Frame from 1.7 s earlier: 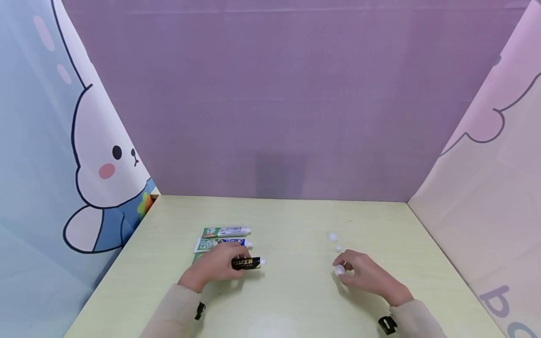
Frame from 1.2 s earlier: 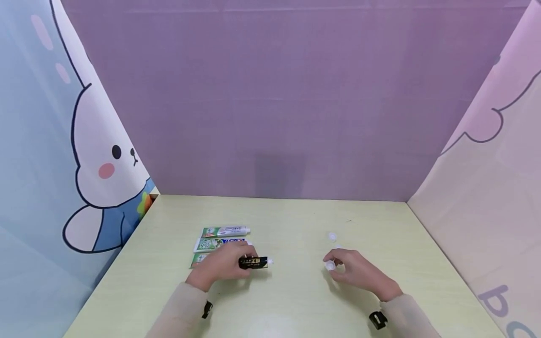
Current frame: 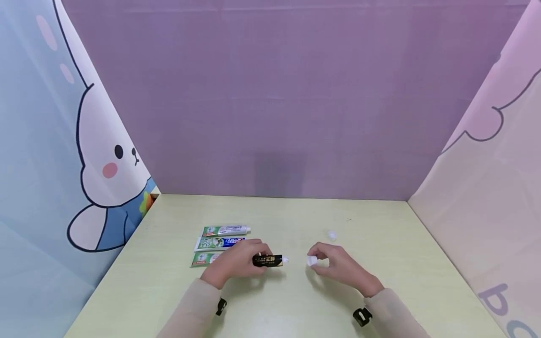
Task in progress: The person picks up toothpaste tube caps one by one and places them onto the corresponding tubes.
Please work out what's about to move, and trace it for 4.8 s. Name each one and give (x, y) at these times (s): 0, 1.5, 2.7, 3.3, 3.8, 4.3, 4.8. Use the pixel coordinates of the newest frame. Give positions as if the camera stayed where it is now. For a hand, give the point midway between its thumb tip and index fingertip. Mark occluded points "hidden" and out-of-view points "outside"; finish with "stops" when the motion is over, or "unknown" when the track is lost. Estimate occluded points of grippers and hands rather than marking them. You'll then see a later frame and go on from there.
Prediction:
white toothpaste cap: (312, 261) (298, 262) (297, 261) (297, 259) stops
right hand: (309, 264) (297, 264) (298, 261) (299, 259) (294, 260) stops

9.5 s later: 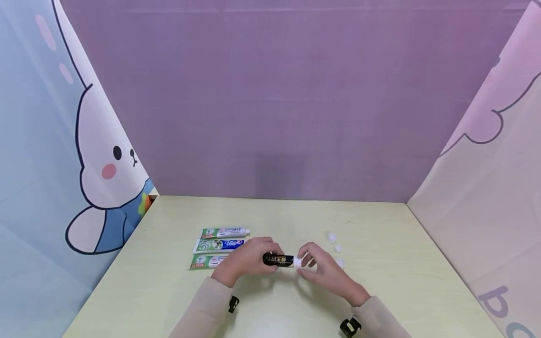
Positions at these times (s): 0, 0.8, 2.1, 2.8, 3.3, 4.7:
white toothpaste cap: (298, 263) (297, 261) (298, 261) (298, 262) (299, 262) (309, 262)

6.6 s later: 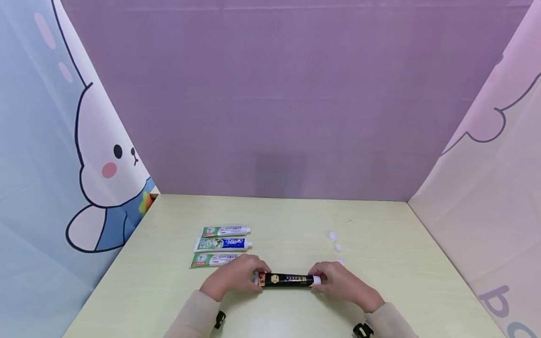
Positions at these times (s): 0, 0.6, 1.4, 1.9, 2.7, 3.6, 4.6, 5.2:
green and white toothpaste tube: (216, 260) (216, 260) (216, 260) (216, 260) (216, 260) (230, 261) (235, 256) (241, 255)
left hand: (264, 283) (264, 285) (261, 274) (251, 264) (236, 262) (230, 262) (235, 257) (240, 255)
right hand: (309, 285) (309, 285) (309, 281) (315, 271) (326, 261) (336, 260) stops

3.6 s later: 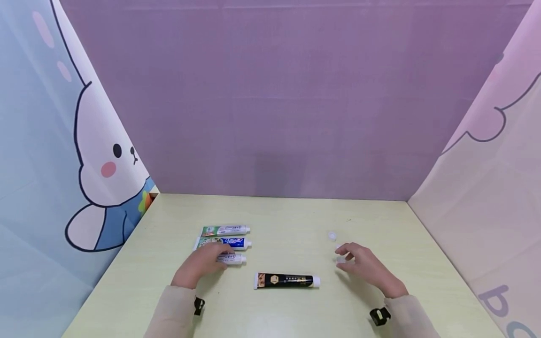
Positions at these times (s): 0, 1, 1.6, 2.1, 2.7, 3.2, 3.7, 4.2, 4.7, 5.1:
green and white toothpaste tube: (228, 259) (234, 254) (239, 252) (244, 251) (253, 252) (261, 253) (267, 252) (273, 249) (278, 252) (281, 254)
white toothpaste cap: (341, 260) (341, 261) (339, 261) (340, 260) (336, 259) (329, 258) (324, 258) (319, 255) (313, 254) (305, 254)
left hand: (229, 262) (234, 256) (239, 254) (244, 254) (253, 254) (262, 254) (268, 254) (273, 253) (278, 254) (281, 255)
right hand: (335, 260) (336, 263) (337, 263) (337, 262) (334, 261) (327, 260) (322, 260) (315, 257) (309, 256) (303, 257)

